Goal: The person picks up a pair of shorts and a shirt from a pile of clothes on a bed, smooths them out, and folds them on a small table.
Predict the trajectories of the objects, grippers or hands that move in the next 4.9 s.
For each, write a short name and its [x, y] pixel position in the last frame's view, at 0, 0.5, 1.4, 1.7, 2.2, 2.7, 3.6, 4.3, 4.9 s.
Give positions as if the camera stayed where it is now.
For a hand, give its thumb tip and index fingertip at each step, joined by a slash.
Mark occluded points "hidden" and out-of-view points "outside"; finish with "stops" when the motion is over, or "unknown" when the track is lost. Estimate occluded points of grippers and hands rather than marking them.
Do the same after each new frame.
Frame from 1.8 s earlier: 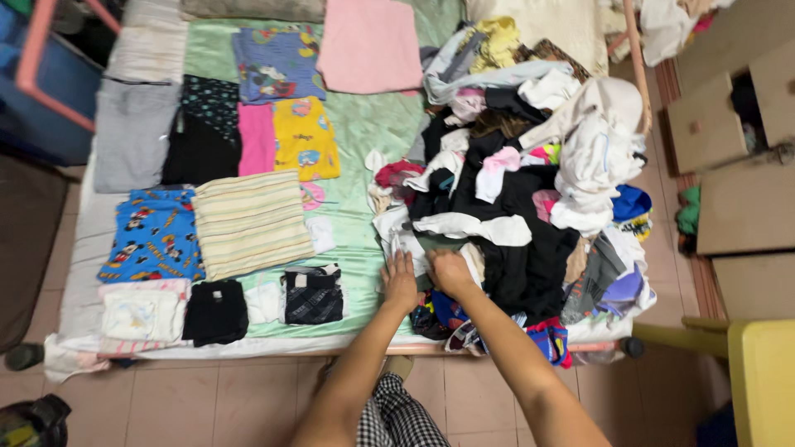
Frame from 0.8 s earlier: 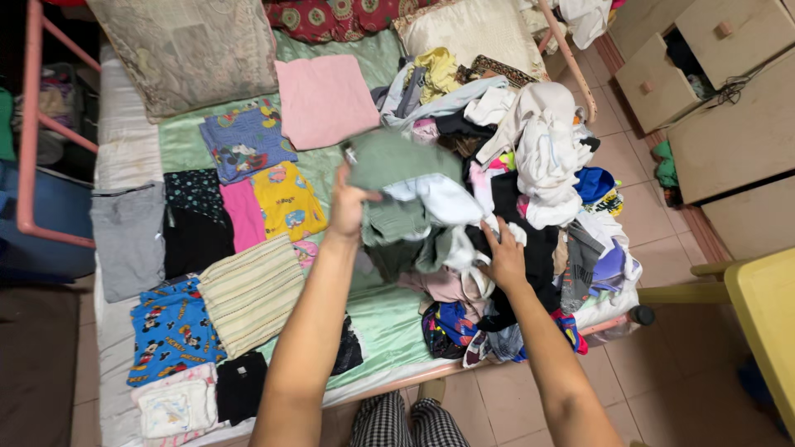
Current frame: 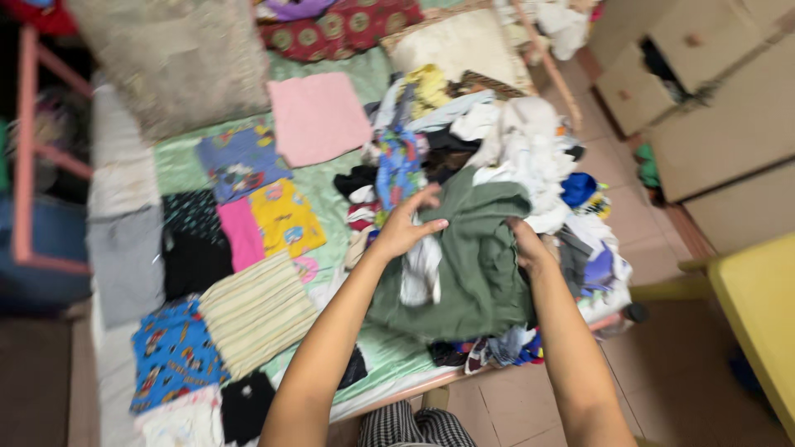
green shorts: [457, 261] [611, 339] outside outside outside outside outside [794, 324] outside
left hand: [439, 225]/[422, 179] [629, 264]/[636, 259] outside outside outside outside outside outside [792, 260]/[765, 249]
right hand: [510, 215]/[498, 209] [738, 306]/[707, 294] outside outside outside outside outside outside outside

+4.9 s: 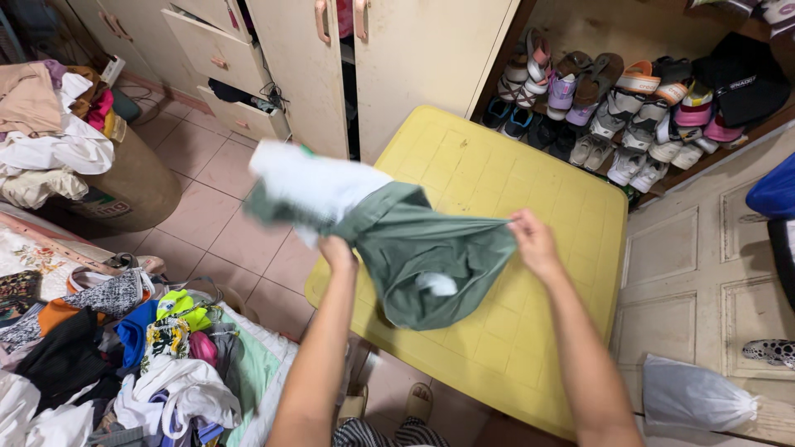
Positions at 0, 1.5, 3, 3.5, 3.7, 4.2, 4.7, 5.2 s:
green shorts: [391, 236] [419, 277] [434, 283] [524, 147] [452, 209] [449, 204] [433, 250] [431, 260]
left hand: [348, 221]/[341, 217] [364, 252]/[385, 243] [351, 227]/[366, 234] [399, 198]/[409, 184] [387, 277]/[383, 265] [333, 225]/[344, 221] [355, 256]/[352, 246] [367, 197]/[340, 191]
right hand: [509, 226]/[510, 224] [415, 281]/[418, 266] [529, 278]/[519, 259] [646, 185]/[648, 157] [516, 281]/[515, 277] [596, 259]/[613, 252] [525, 288]/[524, 281] [520, 192]/[513, 193]

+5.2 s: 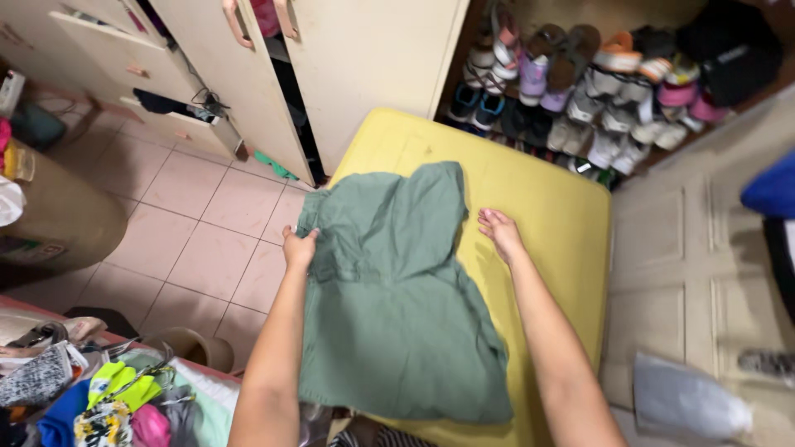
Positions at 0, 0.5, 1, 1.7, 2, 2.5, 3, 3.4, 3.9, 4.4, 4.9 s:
green shorts: [395, 292] [397, 273] [401, 270] [407, 268] [406, 274] [392, 287] [399, 292] [394, 290] [400, 306] [404, 307] [396, 350]
left hand: [315, 230]/[284, 226] [300, 213]/[317, 214] [331, 227]/[324, 211] [316, 246]/[315, 252] [321, 289]/[317, 283] [289, 353]/[289, 335] [296, 357]/[293, 346] [290, 357]/[285, 348] [281, 391]/[283, 362] [304, 350]/[304, 339] [299, 314]/[303, 279]
right hand: [485, 209]/[478, 208] [499, 199]/[491, 191] [475, 227]/[481, 220] [519, 214]/[519, 214] [519, 290]/[523, 291] [481, 360]/[488, 355] [541, 318]/[531, 318] [508, 308]/[492, 309] [474, 386]/[491, 366] [475, 417]/[483, 391] [531, 333]/[529, 324]

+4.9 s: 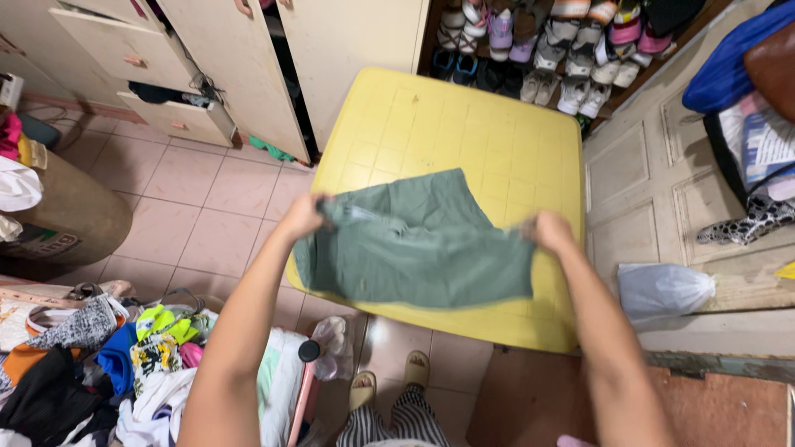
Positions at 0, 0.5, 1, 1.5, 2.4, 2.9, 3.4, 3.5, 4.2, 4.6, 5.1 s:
green shorts: [416, 248] [450, 153] [423, 213] [410, 212] [400, 202] [416, 202] [423, 208] [427, 213] [389, 224] stops
left hand: [332, 218]/[332, 190] [315, 223]/[319, 199] [327, 288]/[331, 284] [325, 178]/[320, 179] [330, 273]/[328, 250] [353, 205]/[348, 197] [345, 198]/[339, 196] [346, 199]/[340, 197] [293, 231]/[289, 227] [282, 236]/[279, 232] [285, 231]/[282, 227]
right hand: [528, 225]/[525, 219] [586, 232]/[593, 222] [523, 302]/[520, 290] [410, 190]/[404, 179] [339, 169]/[330, 155] [358, 196]/[357, 192] [474, 143]/[480, 132] [473, 144]/[479, 130] [454, 169]/[450, 151] [474, 206]/[476, 187] [471, 265]/[479, 243]

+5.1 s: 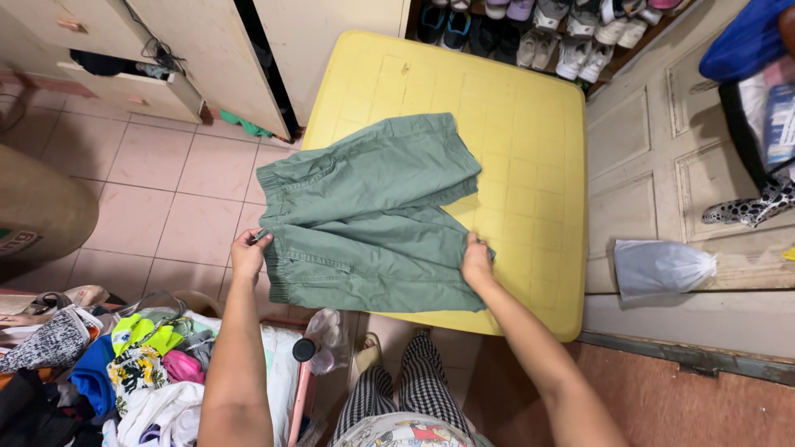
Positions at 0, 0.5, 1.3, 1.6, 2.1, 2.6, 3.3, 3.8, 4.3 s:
green shorts: [375, 221] [370, 224] [371, 224] [379, 202] [396, 141] [399, 198] [390, 202] [393, 203] [386, 201]
left hand: [272, 235]/[268, 230] [265, 237]/[262, 233] [275, 245]/[268, 229] [252, 182]/[244, 169] [296, 253]/[299, 236] [313, 221]/[309, 223] [388, 227]/[370, 199] [413, 254]/[401, 218] [406, 255]/[403, 226]
right hand: [466, 261]/[474, 239] [477, 232]/[479, 216] [458, 195]/[458, 191] [480, 129]/[484, 128] [518, 183]/[506, 174] [478, 204]/[479, 190] [469, 209]/[496, 201] [474, 211]/[482, 207] [469, 194]/[460, 195]

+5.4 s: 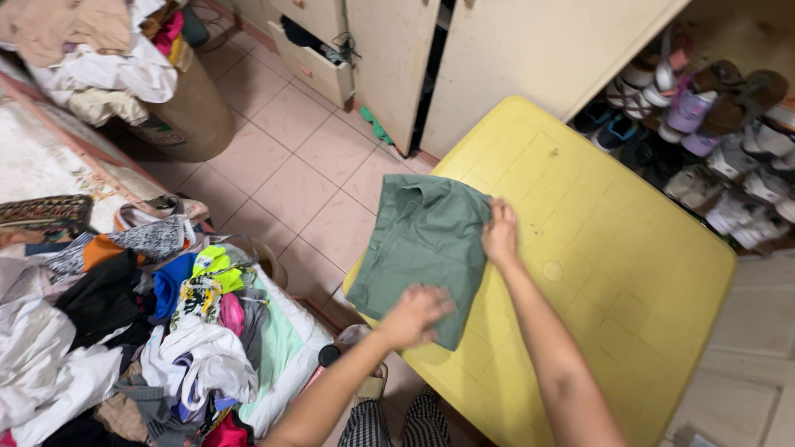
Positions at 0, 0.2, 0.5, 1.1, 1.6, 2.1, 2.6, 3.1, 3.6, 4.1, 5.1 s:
green shorts: [422, 255] [423, 255] [433, 231] [431, 260] [433, 260] [432, 254] [433, 256] [426, 268] [308, 316] outside outside
left hand: [427, 329]/[443, 300] [417, 331]/[426, 324] [363, 267]/[361, 254] [343, 267]/[334, 271] [424, 224]/[421, 202] [420, 226]/[416, 209] [412, 235]/[389, 212] [363, 266]/[342, 253] [233, 369]/[233, 344] outside outside
right hand: [485, 224]/[489, 202] [483, 213]/[483, 194] [497, 264]/[506, 272] [514, 290]/[518, 302] [502, 238]/[503, 226] [458, 236]/[458, 217] [463, 251]/[481, 225] [475, 275]/[490, 269] [366, 267]/[361, 256] [128, 435]/[120, 418] outside

